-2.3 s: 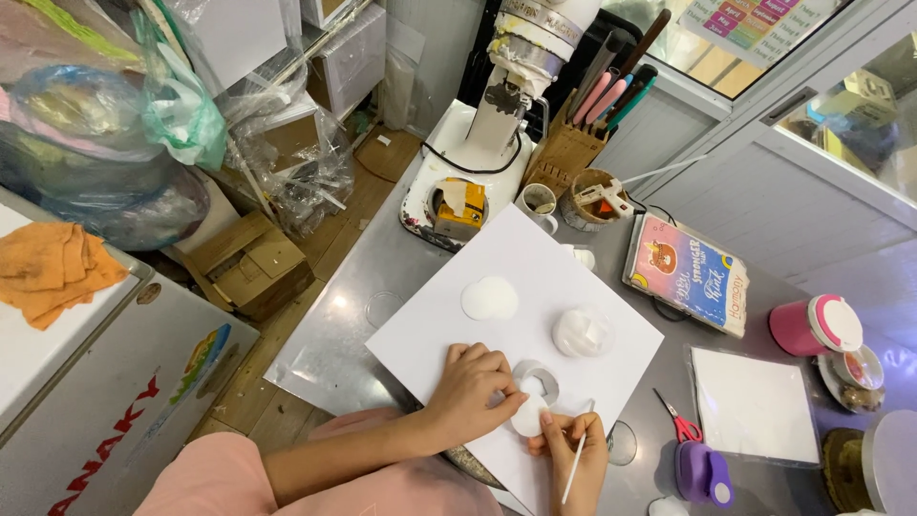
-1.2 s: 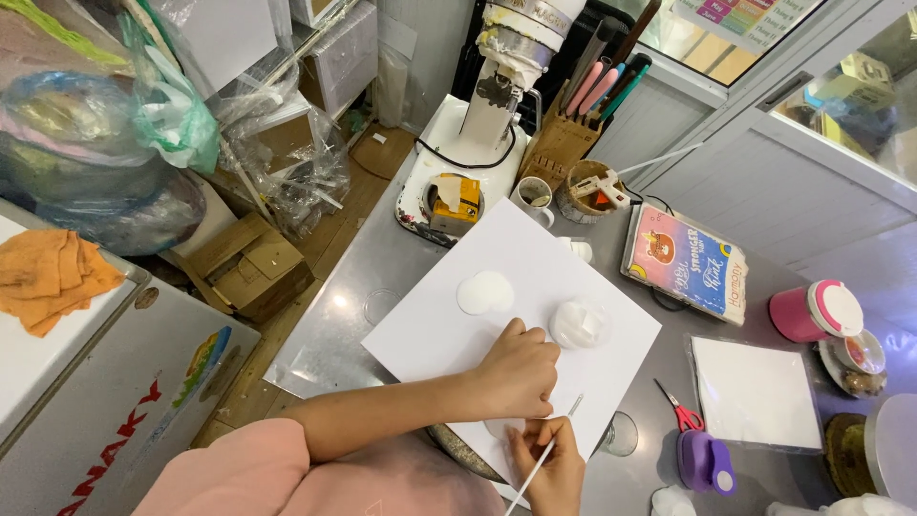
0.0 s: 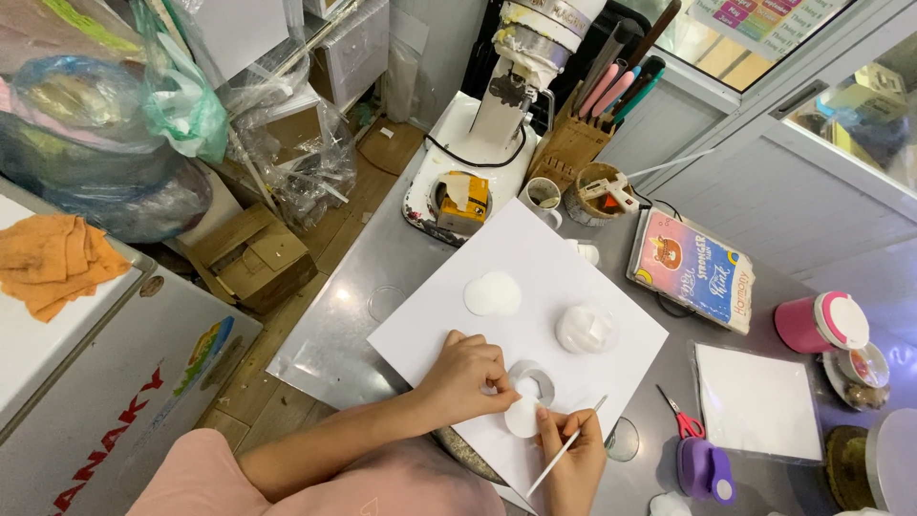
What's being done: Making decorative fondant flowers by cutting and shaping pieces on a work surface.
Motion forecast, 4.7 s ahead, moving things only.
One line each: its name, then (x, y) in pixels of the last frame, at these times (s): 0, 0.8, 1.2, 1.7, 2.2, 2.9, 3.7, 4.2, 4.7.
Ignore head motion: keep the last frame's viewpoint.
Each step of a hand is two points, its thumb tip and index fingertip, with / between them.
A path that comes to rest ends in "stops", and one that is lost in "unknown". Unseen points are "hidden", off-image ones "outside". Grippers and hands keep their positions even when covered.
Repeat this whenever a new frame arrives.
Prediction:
thin white paintbrush: (566, 446) (562, 442) (557, 431) (568, 439) (654, 460) (652, 462) (602, 435) (592, 443) (625, 446)
ring-shaped white petal flower: (530, 383) (533, 387) (535, 391) (538, 400) (543, 390) (519, 389) (519, 389) (517, 376) (519, 372)
round white petal disc: hidden hidden hidden hidden hidden hidden (539, 428) (534, 419) (572, 419)
left hand: (515, 402)/(497, 402) (524, 413)/(518, 402) (519, 410)/(518, 403) (523, 423)/(520, 416) (529, 414)/(518, 404) (484, 339)/(492, 278) (538, 451)/(535, 415) (505, 377)/(500, 370) (518, 407)/(513, 390)
right hand: (544, 411)/(563, 434) (538, 411)/(557, 428) (541, 418)/(555, 426) (541, 428)/(557, 415) (648, 445)/(646, 453) (654, 470)/(658, 447) (561, 432)/(578, 416) (555, 416)/(581, 431) (586, 419)/(615, 438)

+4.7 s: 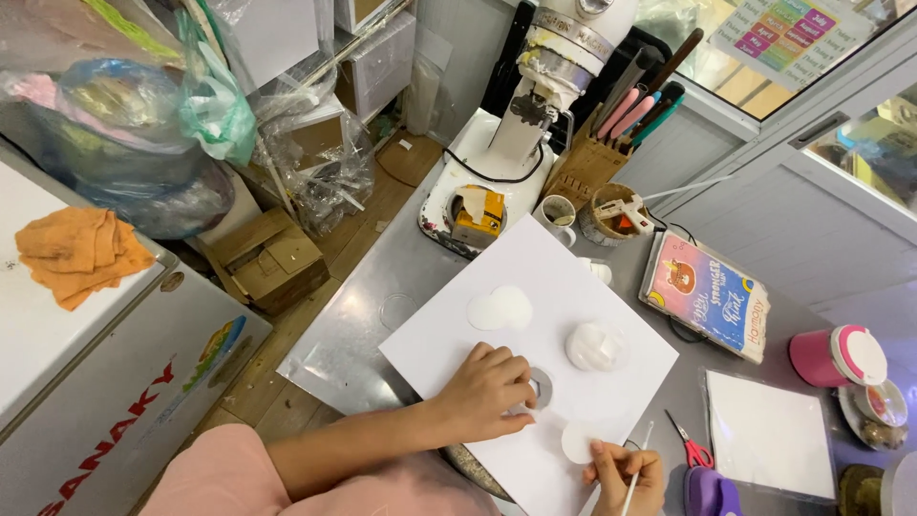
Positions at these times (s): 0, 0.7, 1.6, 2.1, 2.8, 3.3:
thin white paintbrush: (636, 473) (589, 463) (569, 448) (570, 447) (568, 443) (558, 436)
round white petal disc: (582, 441) (534, 434) (517, 414) (518, 414) (518, 413) (518, 405)
left hand: (529, 425)/(525, 408) (513, 401)/(498, 394) (507, 397)/(493, 402) (509, 396)/(492, 401) (520, 407)/(514, 397) (516, 401)/(516, 396)
right hand: (596, 442)/(625, 463) (552, 433)/(581, 451) (539, 406)/(566, 431) (541, 404)/(567, 431) (537, 406)/(563, 433) (531, 413)/(554, 428)

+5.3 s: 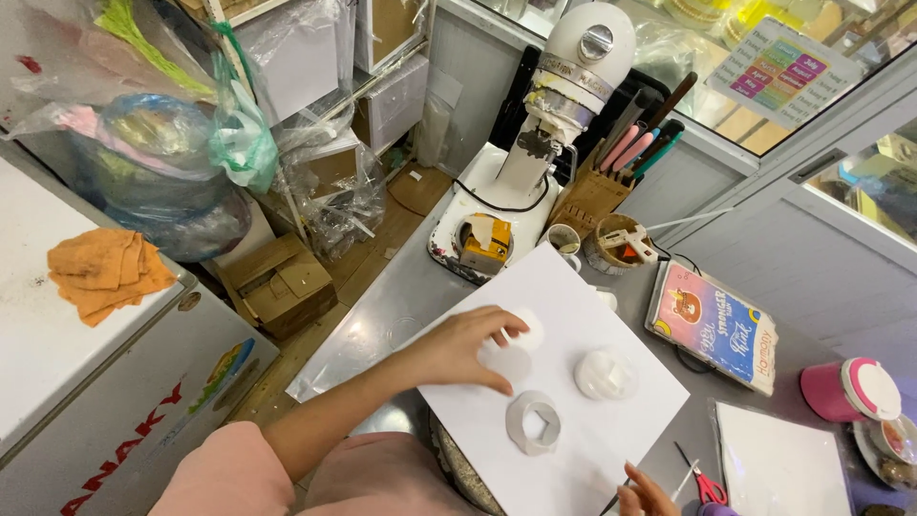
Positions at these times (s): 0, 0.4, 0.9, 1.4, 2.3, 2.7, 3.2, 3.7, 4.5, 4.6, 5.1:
thin white paintbrush: (681, 487) (631, 482) (592, 475) (588, 474) (575, 470) (574, 462) (580, 468) (655, 492) (608, 466) (607, 466) (593, 466)
ring-shaped white petal flower: (533, 423) (533, 423) (534, 407) (532, 406) (538, 409) (539, 414) (541, 416) (524, 401) stops
round white petal disc: (504, 363) (568, 470) (535, 446) (530, 442) (534, 432) (529, 431) (535, 435) hidden hidden hidden hidden
left hand: (506, 396)/(527, 333) (532, 476)/(549, 425) (525, 437)/(506, 430) (521, 431)/(501, 430) (533, 431)/(527, 421) (529, 426)/(527, 421) (530, 429)/(524, 419) (498, 357)/(504, 305) (504, 347)/(502, 323) (508, 347)/(503, 323) (542, 422)/(536, 414)
right hand: (611, 478)/(625, 464) (592, 473)/(603, 466) (555, 443)/(584, 462) (553, 437)/(581, 459) (548, 436)/(567, 450) (548, 439)/(569, 448) (553, 448)/(568, 454) (658, 495)/(646, 468) (592, 443)/(586, 431) (593, 443)/(586, 432) (572, 438)/(582, 425)

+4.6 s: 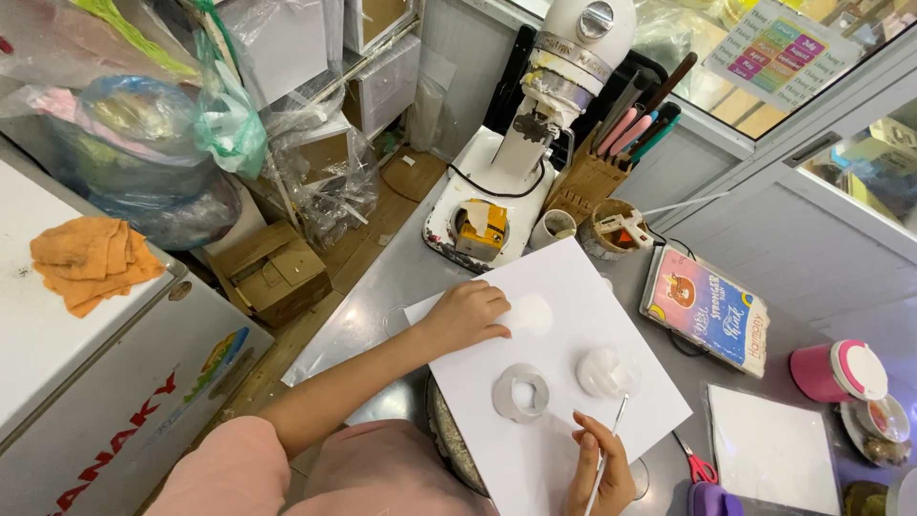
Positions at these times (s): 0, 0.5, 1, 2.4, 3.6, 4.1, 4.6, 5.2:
thin white paintbrush: (605, 456) (591, 456) (593, 469) (589, 487) (575, 480) outside (660, 503) (558, 497)
ring-shaped white petal flower: (520, 393) (520, 393) (534, 410) (545, 413) (548, 425) (541, 420) stops
left hand: (505, 339)/(501, 315) (541, 414)/(534, 406) (517, 419)/(536, 405) (533, 429)/(514, 423) (539, 447)/(529, 430) (539, 450)/(526, 439) (538, 441)/(526, 429) (530, 442)/(523, 427)
right hand: (591, 434)/(584, 422) (570, 429)/(580, 416) (560, 442)/(573, 448) (554, 443)/(584, 468) (549, 448)/(565, 466) (693, 496)/(689, 491) (653, 480)/(652, 478) (548, 477)/(547, 469)

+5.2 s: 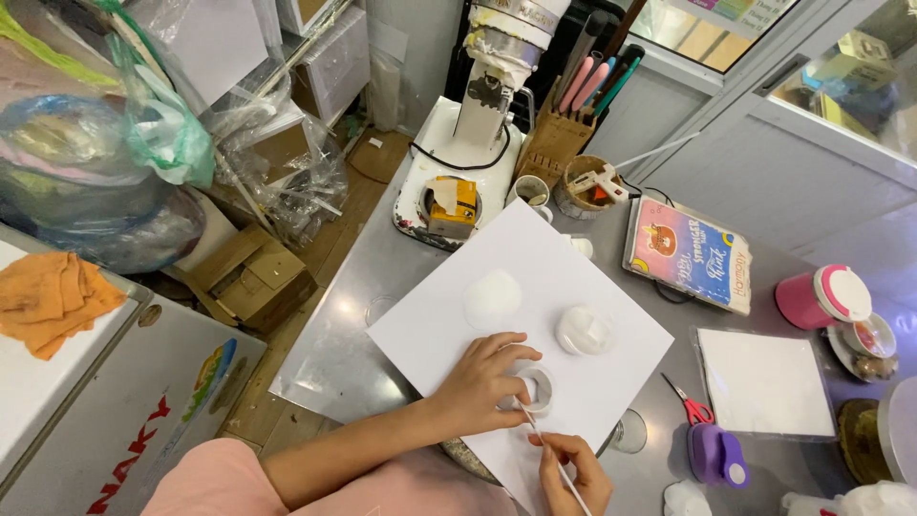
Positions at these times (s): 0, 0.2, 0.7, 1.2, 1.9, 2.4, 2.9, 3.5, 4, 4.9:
thin white paintbrush: (559, 466) (556, 462) (556, 460) (566, 464) (579, 467) (609, 453) (569, 424) (571, 428) (556, 430) (549, 427)
ring-shaped white petal flower: (530, 391) (531, 389) (531, 387) (529, 388) (529, 389) (530, 398) (525, 388) (515, 375) stops
left hand: (522, 419)/(514, 405) (523, 419)/(513, 406) (523, 416)/(513, 404) (525, 418)/(513, 406) (527, 420)/(513, 406) (509, 410)/(523, 402) (496, 327)/(493, 302) (510, 393)/(500, 375) (499, 382)/(488, 368) (507, 396)/(501, 396)
right hand: (547, 448)/(545, 440) (546, 449)/(545, 438) (546, 454)/(543, 439) (558, 459)/(555, 445) (572, 457)/(568, 446) (604, 451)/(605, 441) (524, 417)/(555, 395) (539, 406)/(558, 419) (525, 396)/(544, 420) (525, 408)/(538, 416)

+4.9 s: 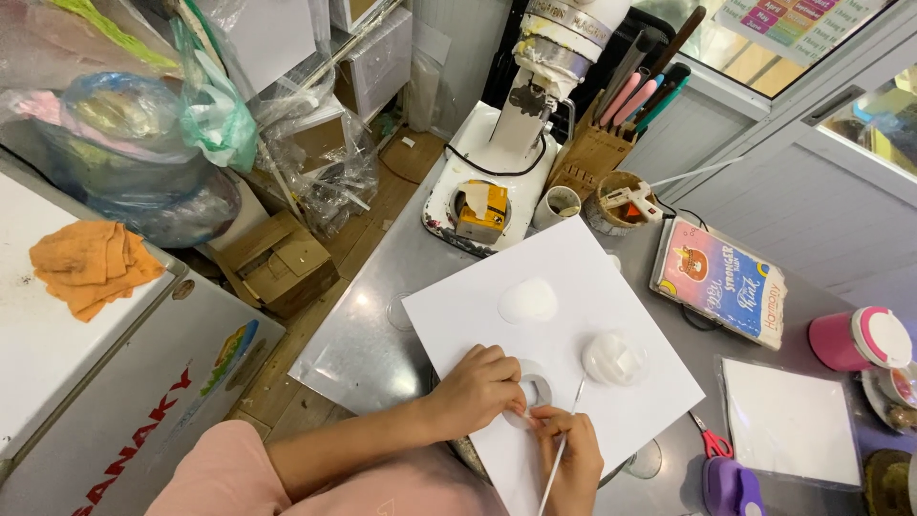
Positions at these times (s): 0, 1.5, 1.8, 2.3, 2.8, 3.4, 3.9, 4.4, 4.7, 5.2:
thin white paintbrush: (562, 446) outside (680, 487) (678, 443) (599, 426) (593, 438) (606, 441) (640, 432) (641, 433) (637, 439)
ring-shaped white petal flower: (530, 391) (534, 389) (534, 389) (534, 389) (534, 385) (549, 398) (555, 411) (562, 408) (563, 421) (563, 413)
round white petal disc: hidden hidden hidden (495, 306) (545, 433) (549, 448) (560, 439) (584, 424) (583, 425) (576, 444)
left hand: (522, 410)/(516, 408) (506, 330)/(503, 312) (506, 338)/(508, 283) (507, 326)/(501, 289) (526, 419)/(536, 398) (532, 423)/(534, 405) (543, 414)/(550, 400) (547, 423)/(554, 412) (558, 444)/(565, 410) (567, 447)/(551, 454)
right hand: (538, 424)/(551, 433) (667, 491)/(671, 503) (658, 455)/(667, 460) (633, 436)/(638, 432) (573, 427)/(575, 423) (569, 442)/(571, 437) (581, 438)/(578, 427) (604, 425)/(627, 426) (602, 424)/(627, 425) (588, 426)/(624, 427)

